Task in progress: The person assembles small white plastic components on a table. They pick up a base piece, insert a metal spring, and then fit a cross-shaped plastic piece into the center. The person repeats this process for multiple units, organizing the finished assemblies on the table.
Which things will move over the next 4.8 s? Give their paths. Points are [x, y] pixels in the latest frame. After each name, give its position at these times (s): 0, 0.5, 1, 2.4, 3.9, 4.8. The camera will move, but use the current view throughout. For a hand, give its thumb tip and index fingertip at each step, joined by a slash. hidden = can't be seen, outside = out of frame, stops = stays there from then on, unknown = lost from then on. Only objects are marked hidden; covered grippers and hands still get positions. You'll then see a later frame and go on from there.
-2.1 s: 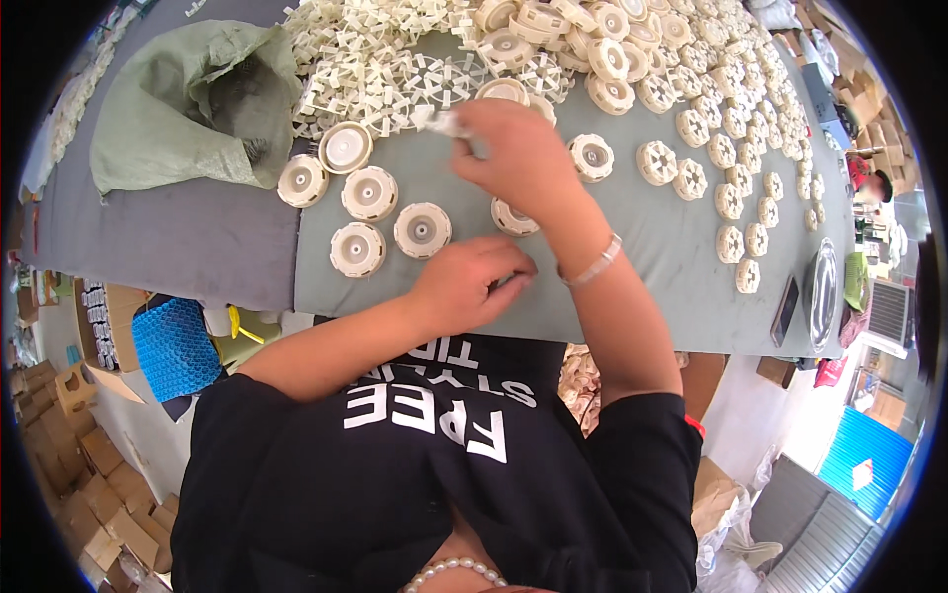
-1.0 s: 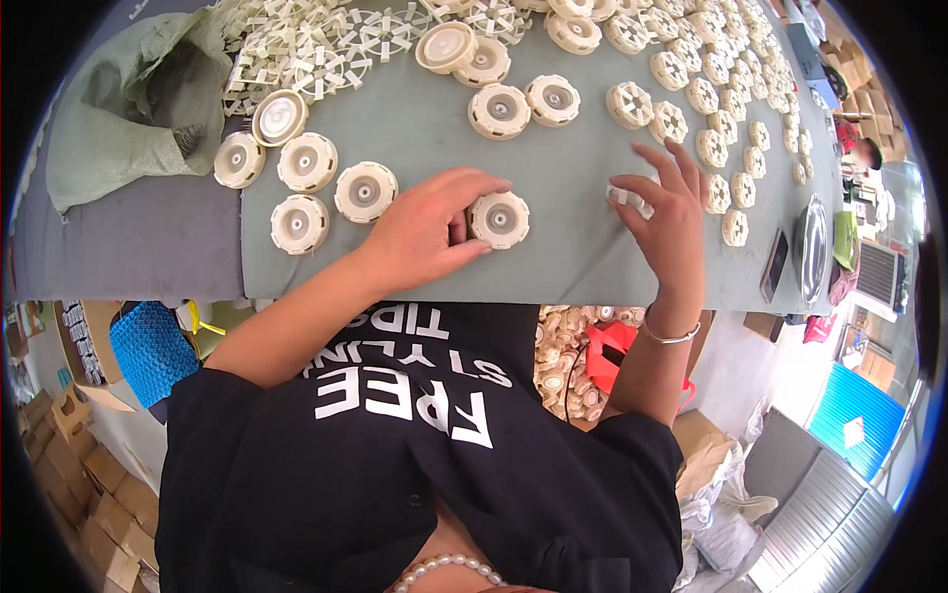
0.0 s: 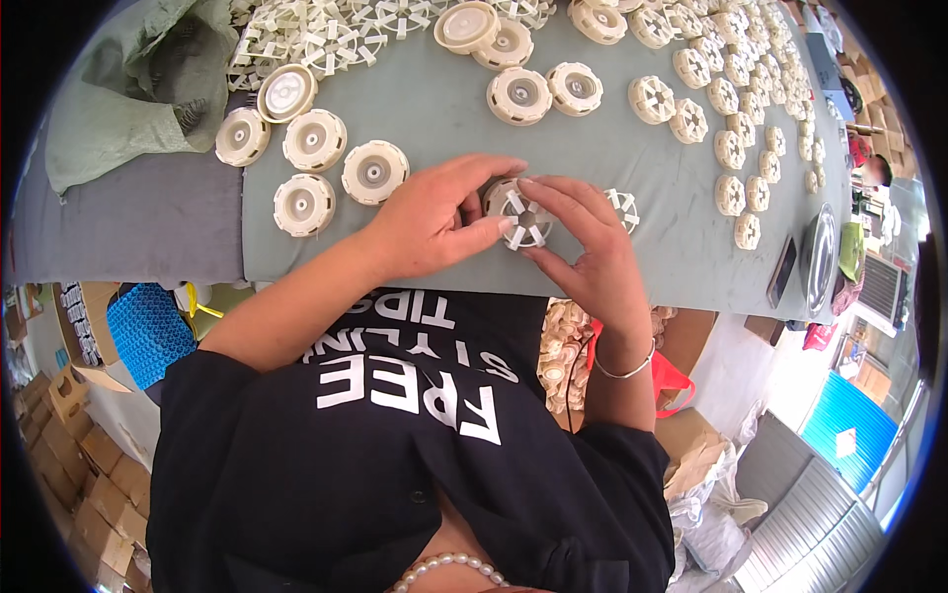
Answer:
round white plastic base: [511, 208] [508, 207] [742, 166] hidden hidden hidden
round white plastic base: [520, 96] [520, 96] [532, 101] [653, 99] stops
round white plastic base: [575, 89] [575, 89] [575, 89] [575, 89] [575, 89] [542, 157]
round white plastic base: [465, 27] [465, 27] [465, 27] [465, 27] [447, 88] [441, 87]
white cross-shaped plastic piece: [523, 218] [508, 209] [744, 165] hidden hidden hidden
white cross-shaped plastic piece: [619, 211] [619, 211] [613, 219] [655, 98] stops
white cross-shaped plastic piece: hidden hidden hidden hidden [610, 191] [542, 154]
left hand: [494, 228]/[519, 165] [500, 216]/[517, 160] [530, 137]/[532, 77] [425, 63]/[427, 14] [454, 73]/[445, 23] [483, 187]/[502, 141]
right hand: [534, 253]/[527, 187] [499, 243]/[520, 176] [598, 243]/[628, 196] [602, 142]/[640, 106] [594, 215]/[620, 166] [549, 169]/[573, 124]

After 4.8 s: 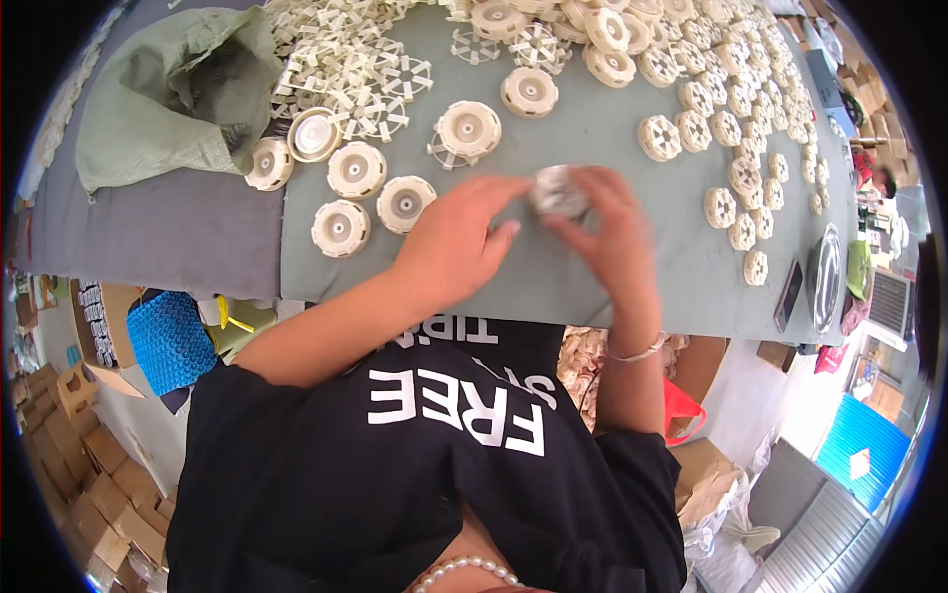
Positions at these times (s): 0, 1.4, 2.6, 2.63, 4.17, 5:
round white plastic base: [406, 203] [497, 259] [507, 260] [507, 260] hidden hidden
round white plastic base: [468, 129] [590, 155] [582, 161] stops
round white plastic base: [268, 163] [268, 163] [268, 163] [268, 163] [269, 201] [363, 210]
round white plastic base: [313, 133] [313, 133] [313, 133] [313, 133] [312, 148] [421, 139]
white cross-shaped plastic piece: [446, 151] [558, 175] [514, 265] [512, 265] hidden hidden
left hand: [505, 223]/[522, 180] [479, 292]/[503, 236] [497, 287]/[514, 220] [499, 285]/[516, 220] [318, 224]/[289, 192] [368, 182]/[368, 173]
right hand: [564, 205]/[586, 163] [526, 203]/[546, 157] [532, 296]/[521, 241] [531, 296]/[520, 241] [349, 164]/[320, 136] [436, 162]/[431, 132]

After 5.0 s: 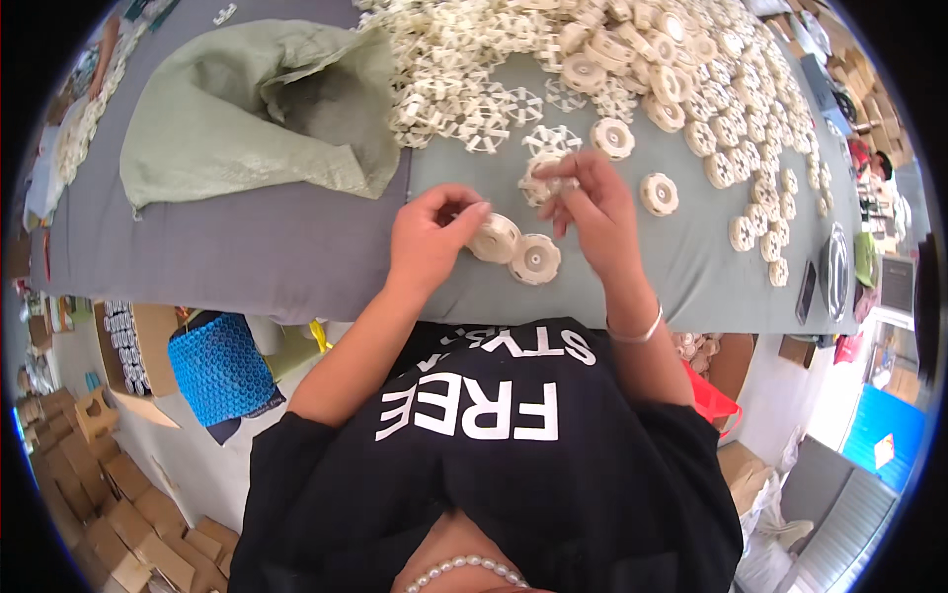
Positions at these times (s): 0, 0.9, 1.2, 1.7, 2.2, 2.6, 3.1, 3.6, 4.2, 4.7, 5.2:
round white plastic base: [658, 194] [658, 194] [658, 194] [658, 194] [653, 216] [609, 266] stops
round white plastic base: [612, 138] [612, 138] [609, 150] [604, 170] [619, 194] hidden hidden hidden hidden hidden hidden
round white plastic base: [493, 237] [515, 220] stops
round white plastic base: [544, 178] [560, 163] hidden hidden hidden hidden hidden hidden hidden hidden hidden
round white plastic base: hidden hidden hidden hidden [672, 140] [649, 125] [692, 175] [673, 183] [673, 185] stops
round white plastic base: hidden hidden hidden hidden [636, 152] [646, 161] [689, 213] stops
white cross-shaped plastic piece: hidden hidden hidden hidden hidden hidden hidden hidden hidden [719, 187] [699, 227]
white cross-shaped plastic piece: hidden hidden hidden hidden hidden hidden hidden hidden hidden [693, 155] [722, 189]
left hand: [486, 212]/[480, 205] [488, 155]/[490, 149] [641, 141]/[643, 102] [583, 187]/[604, 132] [628, 220]/[616, 171] [636, 194]/[625, 144] [631, 210]/[636, 159] [613, 150]/[610, 133] [648, 248]/[648, 238] [623, 216]/[638, 201] [651, 218]/[666, 179]
right hand: [553, 198]/[545, 172] [643, 149]/[635, 132] [695, 100]/[693, 82] [616, 159]/[612, 131] [657, 223]/[663, 202] [644, 122]/[645, 106] [677, 225]/[687, 205] [674, 191]/[679, 178] [589, 135]/[597, 131] [742, 192]/[724, 182] [695, 247]/[709, 223]

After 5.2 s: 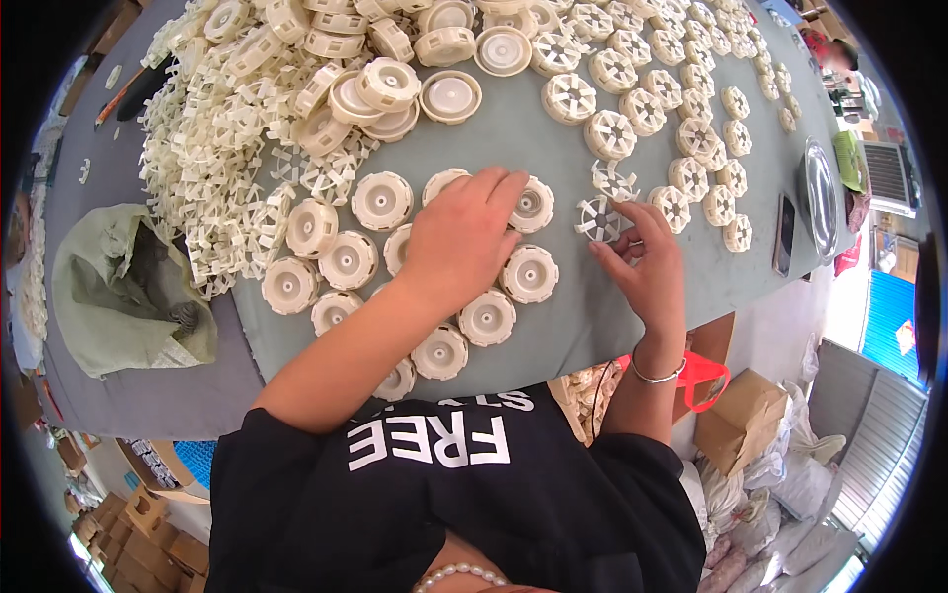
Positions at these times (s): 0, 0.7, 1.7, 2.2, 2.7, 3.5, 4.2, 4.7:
round white plastic base: [529, 274] [529, 274] [535, 280] [537, 253] [533, 248] [529, 260] [532, 253] [519, 255]
white cross-shaped plastic piece: [600, 219] [526, 201] hidden hidden hidden hidden hidden hidden
white cross-shaped plastic piece: [615, 181] [615, 181] [615, 181] [586, 224] [577, 246] [529, 261] [533, 255] [519, 254]
left hand: [516, 241]/[523, 181] [515, 213]/[512, 175] [525, 296]/[546, 241] [528, 276]/[538, 226] [538, 277]/[524, 215] [517, 263]/[534, 221] [504, 265]/[534, 219] [514, 254]/[533, 211]
right hand: [599, 249]/[614, 208] [541, 237]/[535, 184] [545, 297]/[545, 271] [605, 227]/[603, 220] [572, 276]/[594, 222] [519, 289]/[543, 237] [523, 274]/[548, 217] [527, 265]/[540, 219]

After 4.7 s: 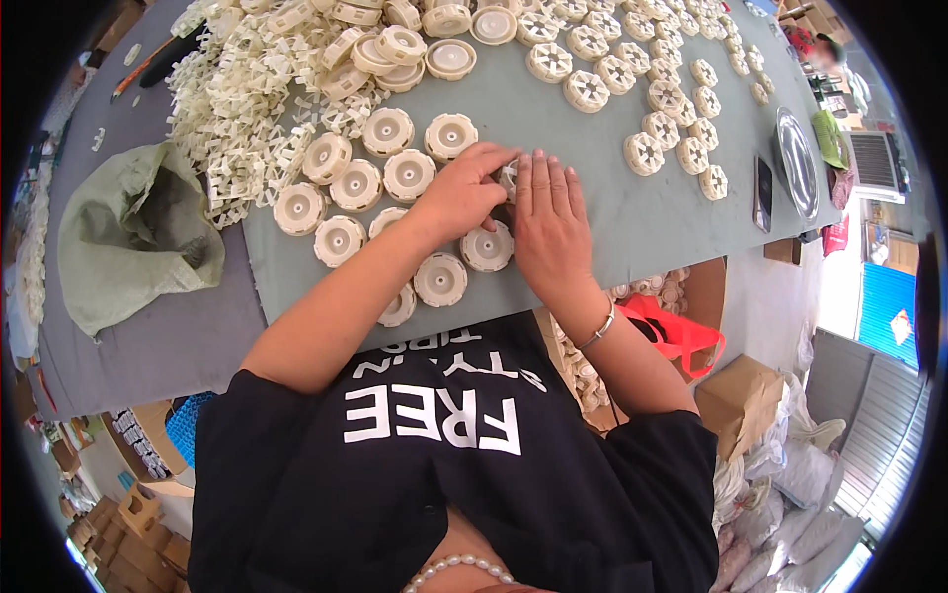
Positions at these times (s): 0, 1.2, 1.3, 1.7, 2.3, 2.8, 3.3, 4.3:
round white plastic base: [510, 181] [461, 341] [474, 338] hidden hidden hidden hidden hidden
round white plastic base: [450, 59] [450, 59] [450, 59] [450, 59] [450, 59] [451, 60] [444, 105] [444, 105]
round white plastic base: [493, 25] [493, 25] [493, 25] [493, 25] [493, 25] [493, 25] [480, 51] [480, 104]
white cross-shaped plastic piece: [510, 179] [453, 374] [465, 364] hidden hidden hidden hidden hidden
bunch of metal springs: hidden hidden hidden hidden hidden hidden [176, 227] [234, 154]
left hand: [505, 190]/[521, 156] [449, 395]/[472, 282] [465, 376]/[486, 295] [163, 190]/[160, 192] [170, 190]/[147, 185] [176, 205]/[162, 198] [184, 228]/[166, 207] [203, 143]/[221, 119]
right hand: [518, 202]/[528, 158] [466, 398]/[483, 289] [469, 368]/[466, 294] [688, 95]/[682, 85] [506, 156]/[508, 133] [448, 74]/[462, 53] [490, 70]/[491, 44] [486, 20]/outside

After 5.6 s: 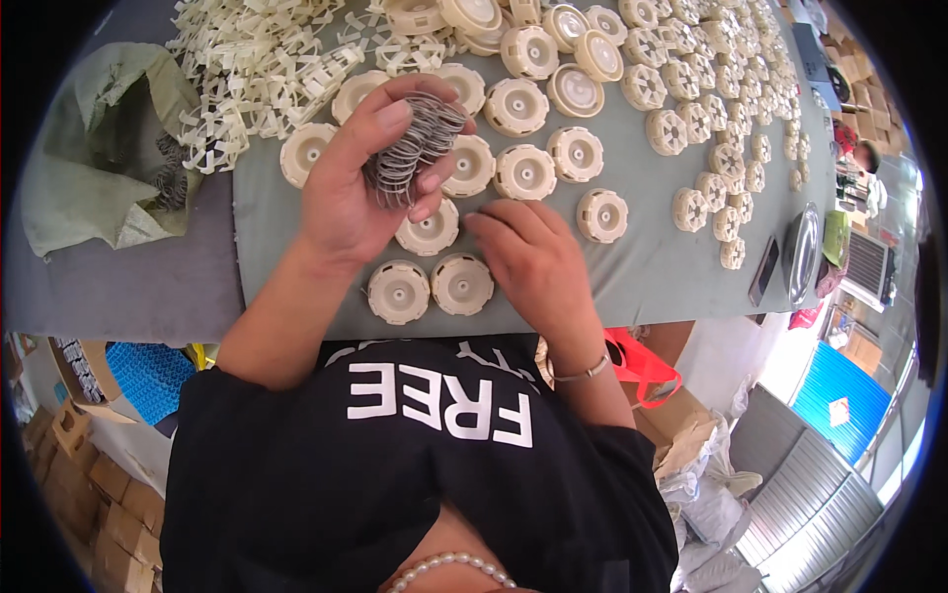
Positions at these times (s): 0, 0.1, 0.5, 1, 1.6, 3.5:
bunch of metal springs: [410, 145] [413, 143] [461, 196] [462, 194] [456, 183] [463, 194]
left hand: [383, 106]/[444, 88] [385, 106]/[440, 85] [452, 156]/[504, 150] [460, 162]/[505, 155] [464, 153]/[502, 148] [475, 158]/[503, 143]
right hand: [489, 243]/[480, 225] [501, 238]/[497, 220] [609, 219]/[628, 202] [646, 143]/[650, 133] [591, 81]/[590, 81] [506, 209]/[517, 164]

